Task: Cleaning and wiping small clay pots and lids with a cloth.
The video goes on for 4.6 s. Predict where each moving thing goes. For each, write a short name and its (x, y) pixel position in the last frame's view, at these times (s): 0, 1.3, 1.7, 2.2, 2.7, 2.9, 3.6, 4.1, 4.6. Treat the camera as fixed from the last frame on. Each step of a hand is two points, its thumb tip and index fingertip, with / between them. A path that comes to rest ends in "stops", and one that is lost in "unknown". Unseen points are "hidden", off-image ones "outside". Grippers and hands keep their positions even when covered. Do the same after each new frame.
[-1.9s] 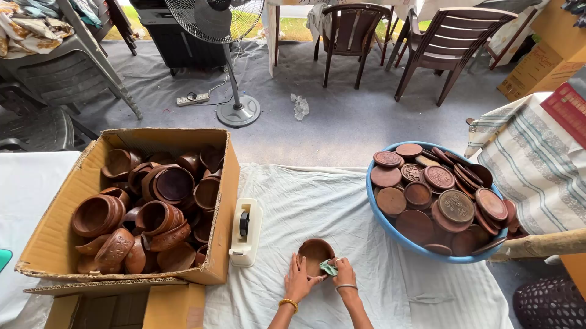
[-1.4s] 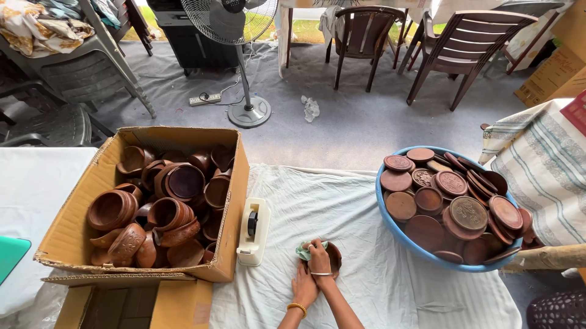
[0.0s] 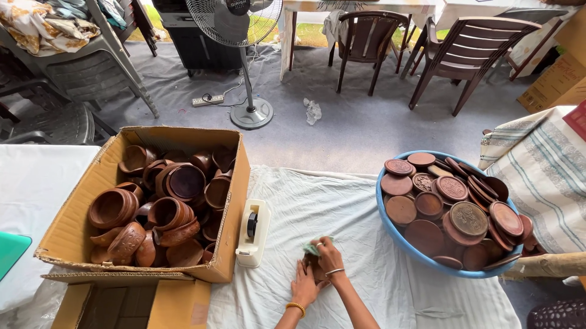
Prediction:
green wiping cloth: (313, 248) (316, 260) (320, 251) (316, 262) (317, 270) (314, 266) (316, 268) (322, 255) (311, 261)
right hand: (322, 251)/(313, 240) (323, 260)/(315, 253) (322, 264)/(320, 259) (324, 265)/(316, 250) (322, 269)/(318, 261) (318, 264)/(313, 257) (323, 268)/(315, 261) (328, 255)/(328, 253) (319, 259)/(311, 255)

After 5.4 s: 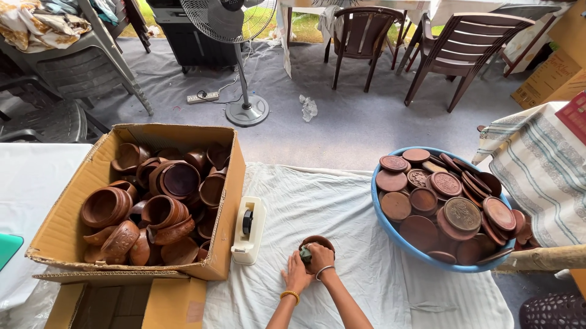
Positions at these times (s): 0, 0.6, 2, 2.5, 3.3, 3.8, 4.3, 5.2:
green wiping cloth: (305, 255) (307, 259) (313, 258) (316, 247) (309, 253) (309, 258) (304, 248) (309, 243)
left hand: (320, 276)/(297, 250) (320, 278)/(298, 250) (319, 267)/(298, 247) (316, 273)/(296, 250) (312, 273)/(294, 249) (317, 271)/(294, 248) (312, 270)/(295, 248) (310, 269)/(295, 247)
right hand: (305, 257)/(305, 246) (315, 258)/(307, 251) (320, 257)/(314, 251) (318, 250)/(323, 244) (313, 250)/(315, 245) (317, 262)/(314, 260) (308, 252)/(310, 251) (305, 249)/(314, 245)

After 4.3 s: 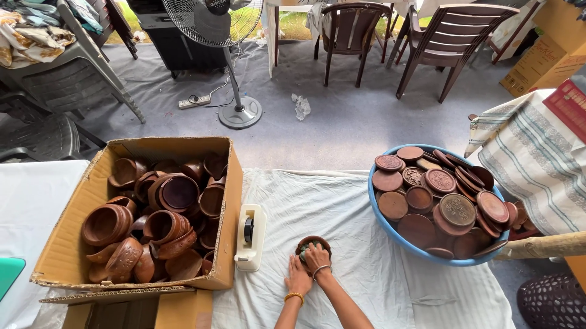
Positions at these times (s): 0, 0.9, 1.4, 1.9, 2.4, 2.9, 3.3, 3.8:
left hand: (314, 273)/(296, 253) (312, 272)/(295, 251) (322, 271)/(297, 250) (312, 267)/(297, 247) (311, 269)/(298, 248) (319, 272)/(298, 249) (315, 268)/(296, 246) (311, 262)/(296, 244)
right hand: (309, 255)/(311, 254) (306, 253)/(314, 248) (318, 253)/(319, 246) (301, 255)/(305, 251) (301, 252)/(308, 251) (310, 268)/(312, 257) (312, 257)/(309, 250) (302, 250)/(307, 246)

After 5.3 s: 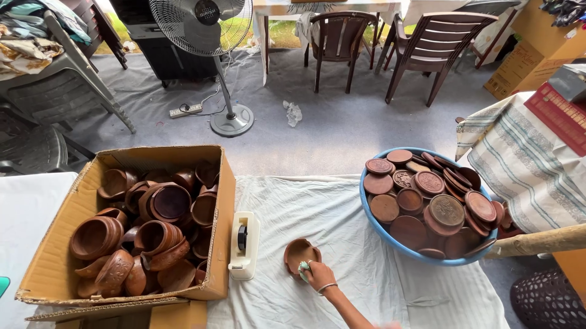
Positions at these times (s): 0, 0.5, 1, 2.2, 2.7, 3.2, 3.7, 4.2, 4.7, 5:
small brown clay pot: (301, 257) (301, 257) (301, 257) (300, 268) stops
green wiping cloth: (303, 269) (308, 268) (312, 256) (305, 273) (303, 283) (296, 275) (301, 283) (305, 277) (303, 282) (302, 281)
left hand: (367, 283)/(338, 246) outside unknown
right hand: (305, 271)/(307, 269) (309, 265)/(312, 263) (307, 276)/(307, 265) (309, 279)/(304, 273) (308, 286)/(299, 279) (298, 277)/(297, 270) (307, 288)/(303, 278) (311, 284)/(306, 281) (308, 287)/(301, 281) (307, 286)/(305, 280)

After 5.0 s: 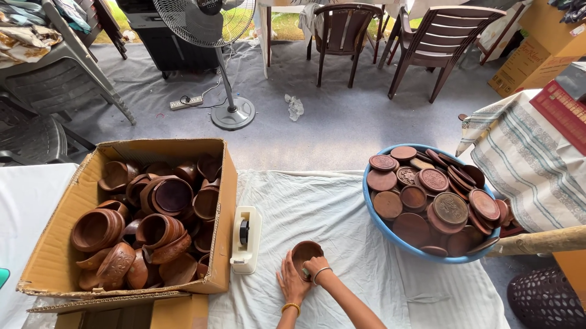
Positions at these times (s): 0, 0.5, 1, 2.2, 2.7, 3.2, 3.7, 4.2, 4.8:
green wiping cloth: (306, 271) (319, 248) (336, 261) (306, 241) (311, 244) (315, 263) (315, 257) (300, 258) (302, 254)
left hand: (318, 279)/(288, 250) (324, 284)/(289, 252) (324, 283)/(290, 251) (324, 283)/(289, 252) (323, 283)/(289, 251) (311, 278)/(298, 254) (304, 257)/(306, 255) (298, 269)/(303, 258) (301, 265)/(304, 261)
right hand: (311, 275)/(309, 270) (327, 253)/(321, 242) (332, 254)/(333, 250) (312, 253)/(306, 242) (321, 256)/(314, 247) (321, 271)/(319, 263) (321, 263)/(323, 247) (296, 253)/(294, 241) (300, 256)/(303, 244)

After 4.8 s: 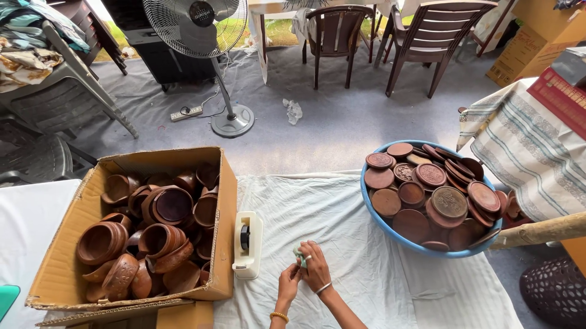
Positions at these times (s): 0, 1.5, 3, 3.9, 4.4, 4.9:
green wiping cloth: (300, 257) (302, 245) (300, 259) (298, 246) (299, 256) (310, 250)
left hand: (302, 268)/(305, 264) (304, 267)/(304, 262) (307, 271)/(295, 255) (310, 267)/(296, 250) (306, 268)/(297, 254) (321, 271)/(306, 259)
right hand: (299, 258)/(301, 247) (303, 246)/(305, 242) (300, 272)/(292, 251) (300, 250)/(297, 233) (302, 266)/(295, 241) (311, 248)/(310, 239)

